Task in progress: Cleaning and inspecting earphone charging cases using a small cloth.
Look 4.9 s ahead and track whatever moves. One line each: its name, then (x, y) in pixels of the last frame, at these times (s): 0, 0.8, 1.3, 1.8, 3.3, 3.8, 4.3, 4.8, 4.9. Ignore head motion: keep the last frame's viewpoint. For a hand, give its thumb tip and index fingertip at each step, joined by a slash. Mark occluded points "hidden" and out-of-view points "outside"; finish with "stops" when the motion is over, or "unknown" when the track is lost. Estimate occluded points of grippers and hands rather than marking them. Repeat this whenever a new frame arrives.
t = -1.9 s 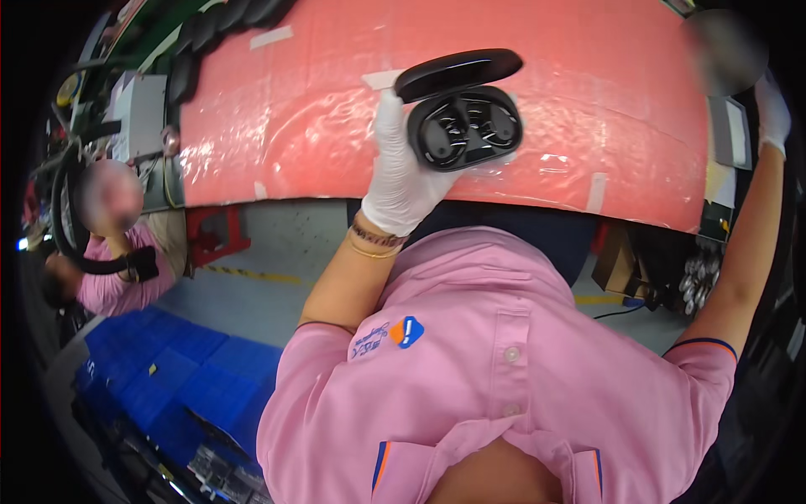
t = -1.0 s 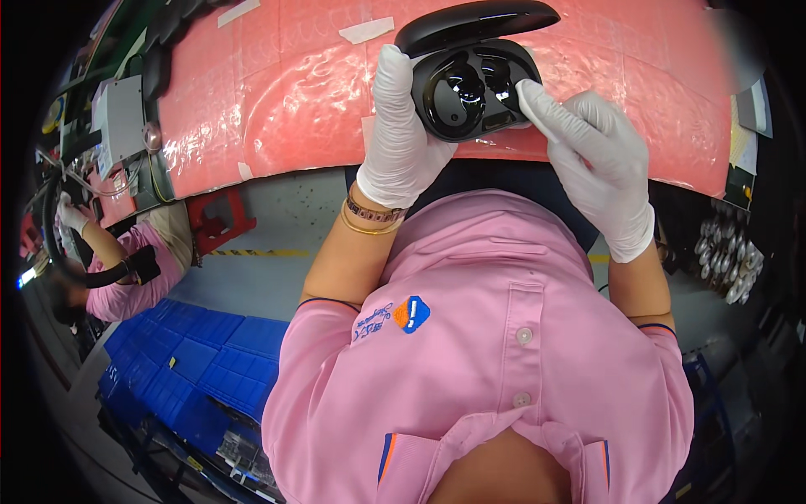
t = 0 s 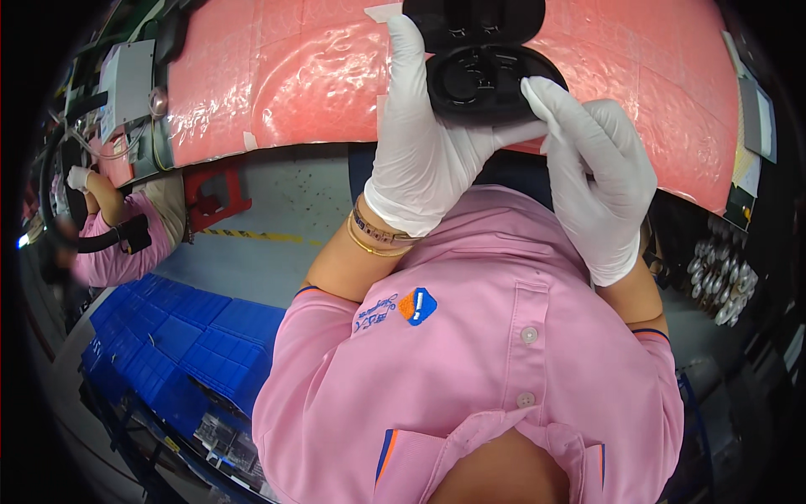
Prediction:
black earphone charging case: (489, 66) (514, 158) (501, 119) (491, 71) (502, 92) (508, 113) (528, 73) (700, 52) (696, 49)
small white cloth: (533, 92) (566, 108) (591, 53) (577, 38) (609, 82) (476, 179) (649, 43) (642, 39) (642, 39)
left hand: (377, 27)/(497, 17) (452, 80)/(537, 142) (386, 29)/(519, 47) (445, 23)/(512, 34) (455, 37)/(524, 58) (441, 63)/(550, 98) (557, 111)/(532, 33) unknown
right hand: (564, 130)/(539, 85) (600, 132)/(562, 97) (631, 84)/(617, 49) (573, 65)/(565, 28) (598, 121)/(582, 79) (494, 196)/(470, 183) (633, 71)/(643, 26) (724, 70)/(728, 66) (720, 63)/(721, 57)

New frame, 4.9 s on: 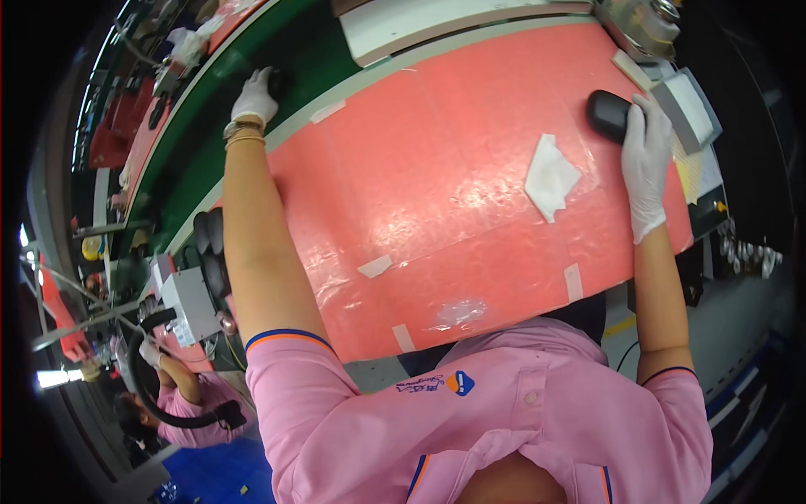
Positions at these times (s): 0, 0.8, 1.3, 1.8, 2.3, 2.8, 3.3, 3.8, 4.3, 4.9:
black earphone charging case: (611, 116) (625, 127) stops
black earphone charging case: (273, 82) (487, 433) (444, 388) (439, 411) (435, 393) (365, 389) (268, 376) (270, 370) (365, 364) (445, 337)
small white cloth: (550, 178) (550, 178) (550, 178) (550, 178) (550, 178) (550, 178) (550, 178) (550, 178) (552, 181) (511, 256)
left hand: (266, 98)/(271, 66) (447, 332)/(476, 294) (491, 368)/(454, 299) (495, 374)/(472, 300) (395, 312)/(479, 299) (322, 407)/(376, 351) (278, 368)/(259, 380) (256, 380)/(265, 364) (300, 379)/(359, 307) (378, 274)/(458, 242)
right hand: (635, 110)/(635, 96) (537, 297)/(559, 245) (481, 380)/(456, 315) (512, 313)/(489, 268) (502, 355)/(493, 346) (493, 298)/(485, 299) (541, 264)/(528, 244) (546, 268)/(534, 243) (561, 173)/(552, 154) (537, 260)/(503, 255)

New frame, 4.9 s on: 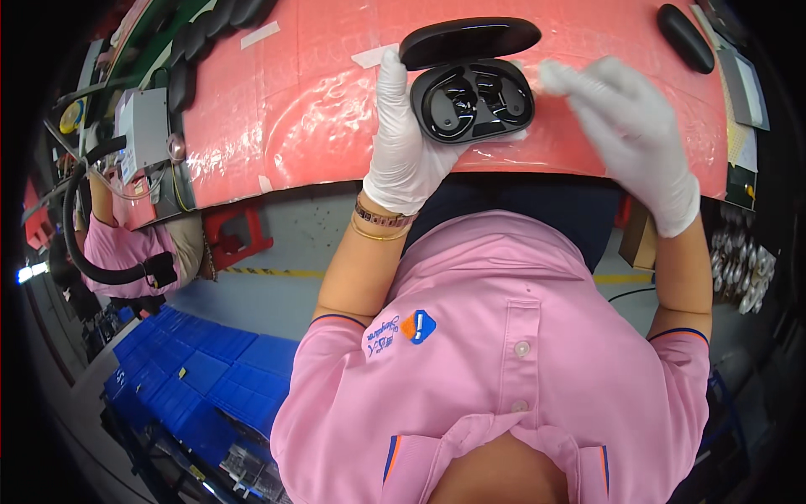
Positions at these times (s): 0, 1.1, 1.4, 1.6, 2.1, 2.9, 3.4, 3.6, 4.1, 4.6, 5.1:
black earphone charging case: (471, 86) (479, 101) (479, 104) (462, 90) (470, 101) (483, 117) (481, 111) (486, 112) (490, 113) (504, 121) (472, 113)
small white cloth: (552, 78) (509, 117) (481, 124) (471, 127) (524, 123) (571, 103) (510, 77) (490, 115) (476, 168) (526, 82) (462, 172)
left hand: (369, 53)/(482, 51) (392, 67)/(477, 60) (373, 84)/(462, 63) (337, 94)/(442, 67) (376, 80)/(470, 60) (413, 67)/(480, 56) (440, 78)/(474, 59) (441, 77)/(477, 58) (427, 75)/(487, 66) (470, 90)/(521, 95) (418, 71)/(515, 88)
right hand: (580, 99)/(546, 66) (556, 145)/(508, 110) (518, 170)/(471, 126) (508, 173)/(468, 125) (553, 158)/(522, 116) (586, 102)/(577, 64) (535, 124)/(507, 75) (522, 151)/(482, 113) (509, 196)/(465, 177) (545, 115)/(522, 79) (489, 201)/(459, 173)

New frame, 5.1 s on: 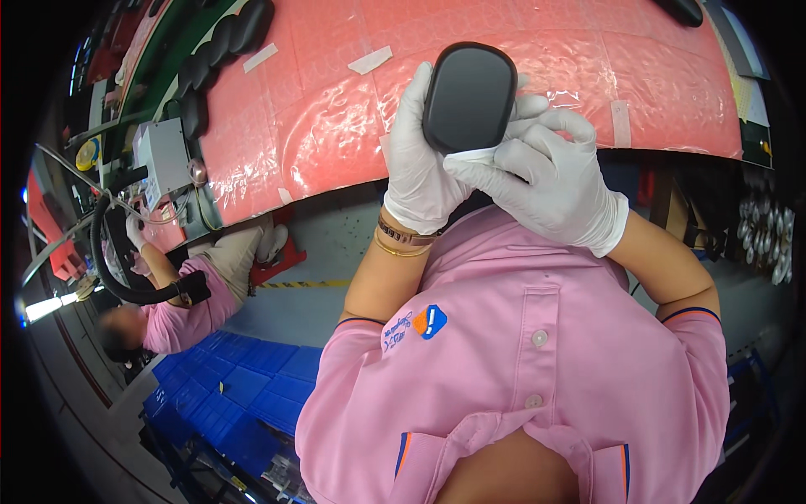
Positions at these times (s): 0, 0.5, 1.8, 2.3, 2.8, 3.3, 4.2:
black earphone charging case: (470, 98) (489, 107) (685, 28) stops
black earphone charging case: hidden hidden outside hidden (509, 155) (520, 136) (419, 155)
small white cloth: (470, 159) (520, 22) (536, 28) stops
left hand: (409, 66)/(506, 66) (515, 140)/(465, 56) outside (384, 142)/(462, 112) (494, 185)/(468, 108) (519, 193)/(486, 90) (312, 142)/(436, 99)
right hand: (500, 184)/(464, 159) (570, 52)/(555, 0) unknown

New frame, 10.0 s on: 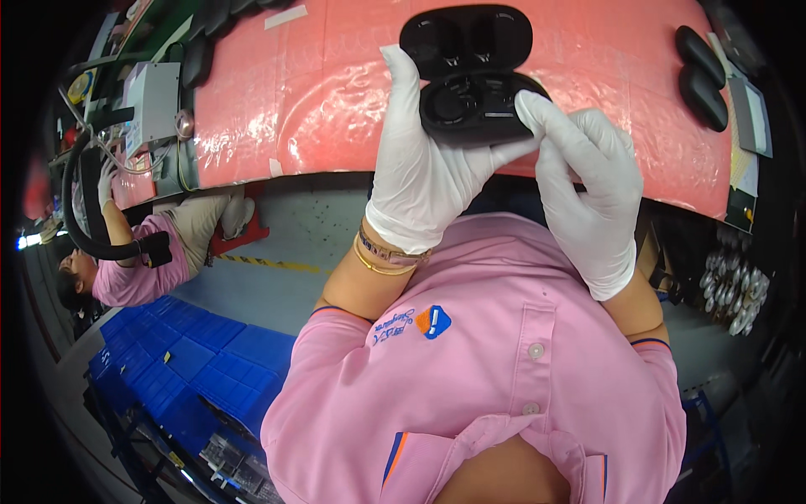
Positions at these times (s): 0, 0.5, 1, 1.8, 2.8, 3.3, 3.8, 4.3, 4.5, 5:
black earphone charging case: (476, 81) (499, 135) (509, 156) (490, 116) (505, 113) (509, 113) (513, 114) (508, 117) (523, 107) (508, 114)
small white cloth: (526, 110) (557, 114) (601, 47) (525, 98) (525, 68) (503, 121) (503, 129) (552, 90) (537, 60) (502, 141)
left hand: (381, 52)/(493, 45) (438, 78)/(527, 112) (397, 70)/(534, 124) (453, 80)/(493, 67) (463, 73)/(493, 52) (486, 72)/(499, 57) (484, 75)/(503, 62) (469, 75)/(511, 58) (482, 162)/(530, 50) (436, 55)/(490, 58)
right hand: (546, 146)/(528, 102) (587, 140)/(547, 110) (615, 81)/(599, 41) (539, 137)/(516, 89) (540, 120)/(517, 75) (539, 148)/(497, 102) (541, 152)/(503, 113) (566, 96)/(551, 61) (573, 90)/(550, 45) (517, 174)/(483, 145)

